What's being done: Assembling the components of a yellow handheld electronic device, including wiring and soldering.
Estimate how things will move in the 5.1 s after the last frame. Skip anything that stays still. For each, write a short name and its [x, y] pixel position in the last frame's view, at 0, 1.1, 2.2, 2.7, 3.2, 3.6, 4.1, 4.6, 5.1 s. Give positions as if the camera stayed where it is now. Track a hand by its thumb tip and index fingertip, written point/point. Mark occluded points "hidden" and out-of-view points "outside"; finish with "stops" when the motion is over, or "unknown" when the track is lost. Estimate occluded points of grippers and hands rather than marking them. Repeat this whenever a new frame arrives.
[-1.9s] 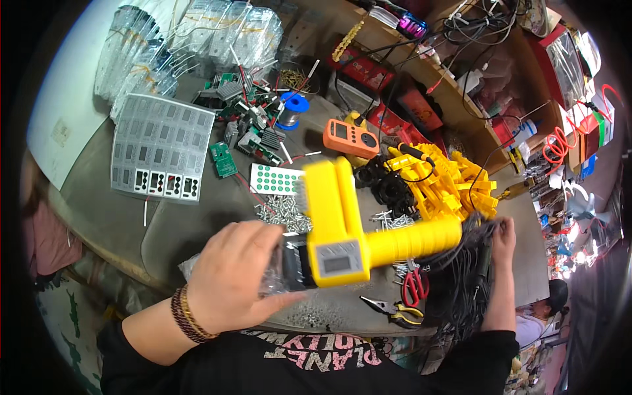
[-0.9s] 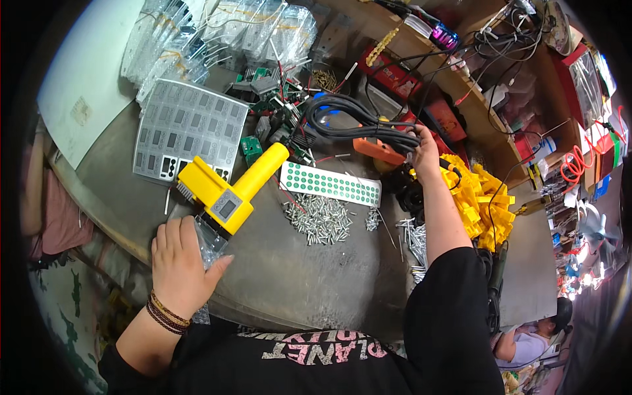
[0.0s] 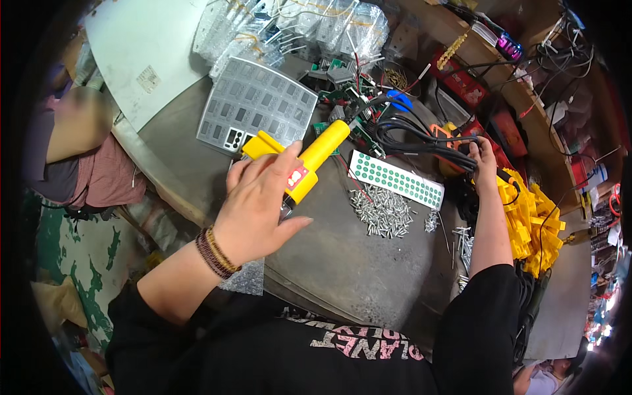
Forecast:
assembled yellow handheld device: [294, 174] [281, 173] [281, 173] [281, 173] [257, 161] [247, 162] [260, 169] [265, 166] [271, 161]
bundled black power cord: [427, 141] [415, 145] [413, 144] [417, 146] [415, 150] [411, 149] [420, 154] [422, 151] [427, 153]
silver control-panel label sheet: [257, 109] [257, 109] [280, 151] [256, 59] stops
bubble-wrapped heating plate: hidden [238, 36] [358, 256] stops
left hand: [299, 219]/[292, 146] [255, 56]/[229, 47] [277, 219]/[301, 203] [229, 80]/[219, 40] [238, 219]/[253, 172] [248, 211]/[260, 160] [259, 198]/[251, 139] [263, 193]/[243, 130] [257, 196]/[235, 138]

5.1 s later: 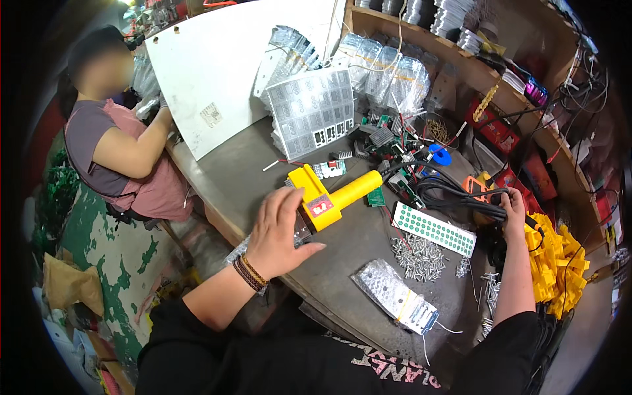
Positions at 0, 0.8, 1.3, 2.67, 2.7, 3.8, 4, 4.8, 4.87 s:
assembled yellow handheld device: [319, 203] [255, 318] [188, 286] hidden hidden hidden hidden hidden hidden
bundled black power cord: [462, 199] [198, 286] [153, 272] hidden hidden hidden hidden hidden hidden
bubble-wrapped heating plate: [396, 296] [396, 296] [396, 296] [369, 311] [371, 311] [362, 306] [361, 304] [354, 301] [356, 302]
left hand: [308, 236]/[294, 186] [206, 279]/[208, 284] [163, 269]/[164, 270] [418, 342]/[425, 337] [421, 344]/[428, 338] [410, 348]/[430, 322] [405, 347]/[428, 322] [408, 349]/[435, 321] [410, 350]/[439, 320]
right hand: [505, 192]/[504, 189] [352, 333]/[339, 303] [431, 338]/[433, 298] [493, 320]/[505, 312] [499, 302]/[508, 297] [418, 347]/[430, 347] [474, 327]/[473, 323] [572, 286]/[576, 272] [569, 289]/[573, 275]

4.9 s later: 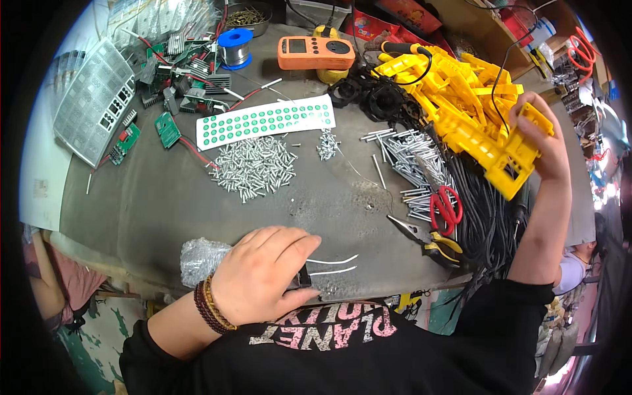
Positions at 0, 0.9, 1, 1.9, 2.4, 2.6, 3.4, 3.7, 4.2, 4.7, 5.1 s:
bubble-wrapped heating plate: [217, 264] [201, 264] [201, 264] [201, 264] [201, 264] [201, 264] [201, 264] [201, 264] [201, 264] [216, 262] [214, 264]
yellow plastic housing half: [504, 153] [224, 216] [224, 220] [239, 224] [290, 224] [293, 228] [272, 243] [286, 267] [290, 234] [344, 238] [328, 240]
long silver screw: hidden hidden hidden hidden [342, 254] [341, 257] [346, 330] [325, 302] [342, 285] [352, 276] [356, 272]
left hand: [310, 292]/[316, 240] [195, 228]/[201, 180] [193, 232]/[197, 186] [222, 257]/[217, 197] [276, 256]/[279, 205] [281, 261]/[281, 209] [275, 297]/[274, 220] [294, 294]/[291, 239] [307, 304]/[307, 210] [312, 294]/[303, 235] [313, 298]/[301, 231]
right hand: [516, 122]/[513, 102] [407, 200]/[407, 194] [410, 192]/[410, 183] [408, 190]/[412, 180] [367, 262]/[358, 246] [362, 265]/[355, 252] [352, 343]/[379, 376] [323, 310]/[321, 305] [385, 257]/[352, 233] [378, 273]/[368, 241] [365, 271]/[356, 246]

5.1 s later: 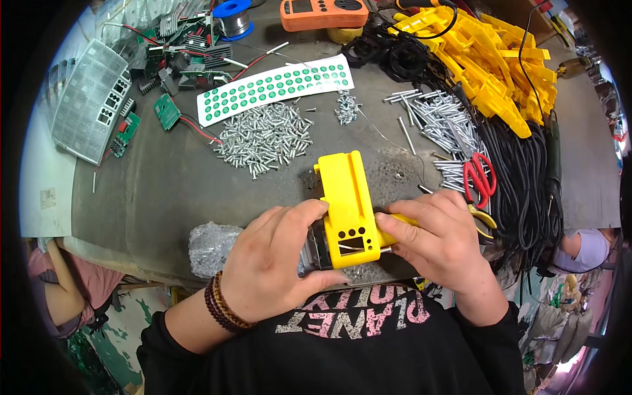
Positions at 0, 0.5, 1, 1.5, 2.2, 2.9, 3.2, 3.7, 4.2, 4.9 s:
bubble-wrapped heating plate: [225, 250] [232, 250] [230, 246] [228, 248] [226, 252] [249, 253] [248, 253] [243, 241] [216, 238] [233, 264]
yellow plastic housing half: [353, 215] [362, 227] [359, 231] [360, 232] [361, 233] [343, 225] [341, 223] [340, 220] [336, 223] [333, 251]
black plastic collar: [321, 246] hidden hidden hidden hidden [301, 257] [303, 260] [302, 244] [307, 244] [312, 264]
long silver screw: [385, 251] [362, 251] [360, 254] hidden hidden hidden hidden hidden hidden hidden
dark green electric screwdriver: [553, 156] [565, 144] [575, 211] [487, 243] [475, 252] [492, 222] [487, 218] [476, 215] [474, 211] [542, 217]
left hand: [337, 282]/[321, 207] [357, 269]/[356, 222] [352, 265]/[353, 224] unknown
right hand: [395, 249]/[385, 222] [542, 158]/[555, 147] [591, 209]/[586, 176] [519, 243]/[520, 209] [503, 268]/[508, 223] [523, 245]/[530, 194] [516, 237]/[520, 186] [515, 233]/[514, 191] [512, 224]/[513, 189] [576, 203]/[563, 178]

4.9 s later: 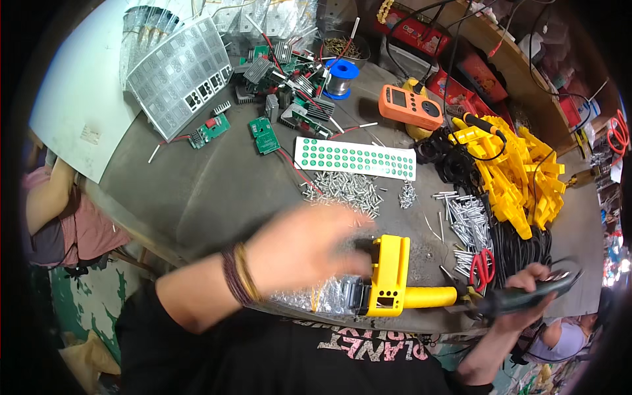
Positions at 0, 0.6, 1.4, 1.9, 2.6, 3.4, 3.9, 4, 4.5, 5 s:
silver control-panel label sheet: [181, 77] [181, 77] [181, 77] [181, 77] [181, 77] [172, 78] [236, 150] [241, 158] [285, 183] [201, 32]
bubble-wrapped heating plate: [314, 294] [314, 294] [314, 294] [314, 294] [278, 277] [305, 279] stops
yellow plastic housing half: [393, 281] [393, 281] [393, 281] [393, 281] [400, 307] [385, 284] [398, 312] stops
black plastic collar: [363, 298] [363, 298] [363, 298] [363, 298] [362, 312] [364, 296] stops
dark green electric screwdriver: [523, 296] hidden hidden [538, 256] stops
green dot sticker sheet: [355, 159] [362, 158] [450, 218] [392, 264] [364, 173] stops
left hand: [351, 248]/[360, 200] [321, 151]/[317, 146] [347, 267]/[351, 258] [340, 270]/[347, 270] [335, 313]/[358, 301] [155, 108]/[142, 107] [223, 204]/[238, 146] [251, 232]/[259, 168] [308, 251]/[314, 189] [200, 61]/[200, 43]
right hand: [552, 287]/[545, 269] [522, 249]/[537, 231] [373, 273]/[374, 262] [381, 280]/[373, 276] [410, 278]/[405, 277] [409, 272]/[410, 252] [326, 235]/[343, 198] [335, 245]/[354, 217] [367, 258]/[389, 244] [442, 293]/[455, 277]

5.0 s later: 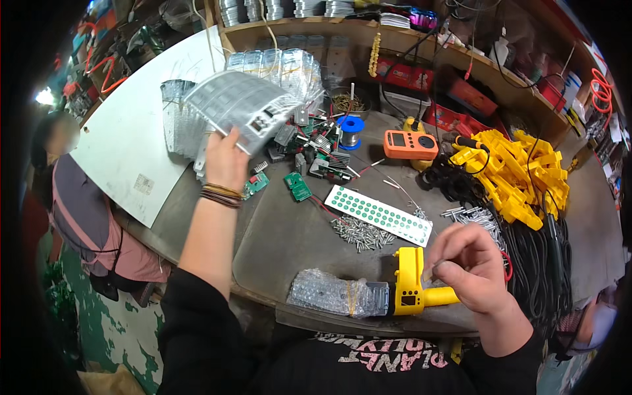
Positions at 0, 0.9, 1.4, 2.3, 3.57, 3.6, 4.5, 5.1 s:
silver control-panel label sheet: [242, 107] [261, 121] stops
bubble-wrapped heating plate: [338, 294] [321, 290] [321, 291] [323, 290] [327, 283] stops
yellow plastic housing half: [413, 286] [414, 283] [415, 282] [416, 281] [403, 277] stops
black plastic collar: [391, 299] [392, 300] [394, 300] hidden [380, 276] stops
gray control-panel label: [439, 269] [412, 308] [411, 309] [412, 309] hidden hidden hidden hidden
black tape roll: hidden [217, 238] [217, 238] [217, 238] [225, 236] [249, 234] [421, 301] [414, 303]
red-handled scissors: [505, 265] [505, 265] [505, 265] [505, 265] [492, 261] [492, 263] [480, 271] [440, 287]
left hand: [246, 131]/[241, 115] [387, 323]/[389, 282] [387, 323]/[390, 285] [386, 324]/[392, 292] [237, 253]/[232, 242] [255, 250]/[254, 241] [411, 314]/[418, 302] [412, 335]/[420, 305]
right hand: [442, 277]/[449, 263] [425, 305]/[426, 310] [422, 307]/[424, 312] [421, 308]/[426, 311] [510, 255]/[510, 248] [505, 264]/[507, 255] [437, 308]/[451, 276] [421, 308]/[417, 305]

